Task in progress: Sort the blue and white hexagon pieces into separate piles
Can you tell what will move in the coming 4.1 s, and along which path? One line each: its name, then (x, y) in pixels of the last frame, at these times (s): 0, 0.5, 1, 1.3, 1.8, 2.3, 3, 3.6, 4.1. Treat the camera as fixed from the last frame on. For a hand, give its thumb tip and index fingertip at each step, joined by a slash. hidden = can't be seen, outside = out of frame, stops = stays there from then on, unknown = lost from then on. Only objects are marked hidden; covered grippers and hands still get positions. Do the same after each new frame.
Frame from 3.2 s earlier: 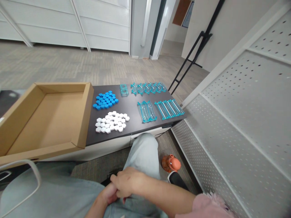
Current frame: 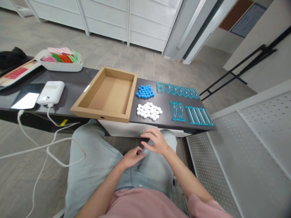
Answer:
handful of white hexagon pieces: (156, 111) (156, 111) (154, 112) (155, 112) (158, 109) (160, 98) (113, 91) (103, 95) (103, 95)
left hand: (145, 154)/(143, 154) (143, 159)/(143, 159) (143, 159)/(144, 159) (144, 159)/(144, 159) (142, 154)/(143, 154) (135, 149)/(136, 148) (118, 159)/(118, 156) (117, 164)/(118, 158) (117, 164)/(117, 158)
right hand: (140, 145)/(137, 138) (145, 117)/(150, 104) (149, 113)/(151, 108) (150, 113)/(152, 107) (154, 109)/(156, 105) (158, 99)/(159, 97) (106, 95)/(109, 89) (137, 118)/(141, 105) (133, 113)/(137, 105)

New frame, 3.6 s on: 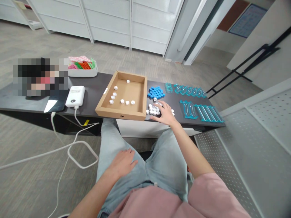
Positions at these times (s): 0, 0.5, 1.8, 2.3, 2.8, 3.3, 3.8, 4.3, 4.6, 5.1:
handful of white hexagon pieces: (156, 111) (153, 110) (154, 109) (156, 107) (158, 104) (125, 92) hidden hidden hidden hidden
handful of white hexagon pieces: hidden hidden hidden hidden (152, 102) (152, 102) (152, 102) (150, 105) stops
right hand: (150, 118)/(153, 105) (146, 113)/(149, 106) (150, 111)/(152, 108) (153, 107)/(155, 107) (156, 104)/(158, 104) (123, 93)/(125, 91) (153, 101)/(155, 96) (146, 109)/(150, 100) (145, 112)/(147, 103) (146, 108)/(146, 105)

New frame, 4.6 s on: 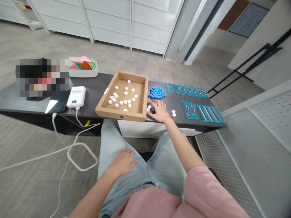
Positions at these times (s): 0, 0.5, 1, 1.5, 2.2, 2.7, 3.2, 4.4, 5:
handful of white hexagon pieces: (150, 108) (151, 107) (154, 102) (122, 93) hidden hidden hidden hidden hidden
few white hexagon pieces: (174, 113) (174, 113) (174, 113) (174, 113) (173, 113) (144, 97) hidden hidden hidden
handful of blue hexagon pieces: (157, 94) (157, 94) (157, 94) (157, 94) (157, 94) (157, 94) (157, 94) (155, 96) (155, 100)
right hand: (146, 112)/(148, 103) (147, 108)/(147, 106) (149, 100)/(153, 100) (124, 89)/(125, 86) (170, 112)/(171, 112) (142, 99)/(143, 96) (153, 101)/(157, 94) (150, 100)/(152, 97) (151, 101)/(152, 98)

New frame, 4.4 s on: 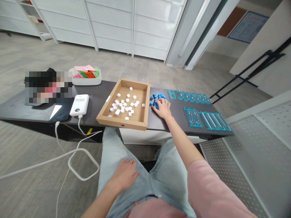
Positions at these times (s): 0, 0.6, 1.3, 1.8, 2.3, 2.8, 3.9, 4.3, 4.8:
handful of blue hexagon pieces: (157, 104) (158, 108) (158, 109) (158, 109) (154, 99) (121, 102) hidden hidden hidden
right hand: (152, 106)/(154, 103) (153, 108)/(154, 105) (154, 107)/(154, 108) (155, 107)/(155, 108) (151, 95)/(150, 98) (125, 100)/(122, 100) (150, 108)/(152, 98) (149, 102)/(151, 93) (149, 100)/(150, 98)

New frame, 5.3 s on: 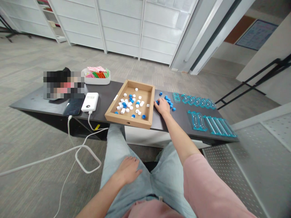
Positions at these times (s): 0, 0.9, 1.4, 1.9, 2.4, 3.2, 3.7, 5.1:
handful of blue hexagon pieces: (158, 102) (151, 96) hidden hidden hidden hidden hidden hidden
blue hexagon piece: hidden hidden (155, 108) (160, 102) hidden hidden hidden hidden
handful of blue hexagon pieces: (169, 101) (169, 101) (169, 101) (169, 101) (169, 101) (164, 95) (162, 97) (161, 97)
right hand: (154, 101)/(156, 103) (147, 95)/(149, 98) (157, 99)/(155, 97) (157, 101)/(158, 101) (164, 93)/(166, 90) (157, 99)/(163, 92) (158, 98)/(159, 98) (161, 92)/(163, 99)

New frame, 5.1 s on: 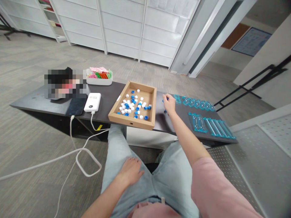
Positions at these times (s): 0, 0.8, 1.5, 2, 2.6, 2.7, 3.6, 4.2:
pair of blue hexagon pieces: hidden (167, 112) (167, 112) (164, 112) (161, 113) (163, 110) hidden hidden
left hand: (143, 172)/(140, 165) (143, 171)/(140, 165) (143, 171)/(139, 165) (143, 172)/(140, 165) (143, 171)/(140, 166) (143, 172)/(140, 166) (143, 172)/(140, 167) (143, 157)/(145, 159)
right hand: (163, 94)/(165, 101) (128, 113)/(126, 107) (124, 116)/(120, 109) (158, 106)/(160, 100) (159, 109)/(159, 112) (161, 106)/(159, 109) (165, 114)/(163, 114) (159, 120)/(159, 115)

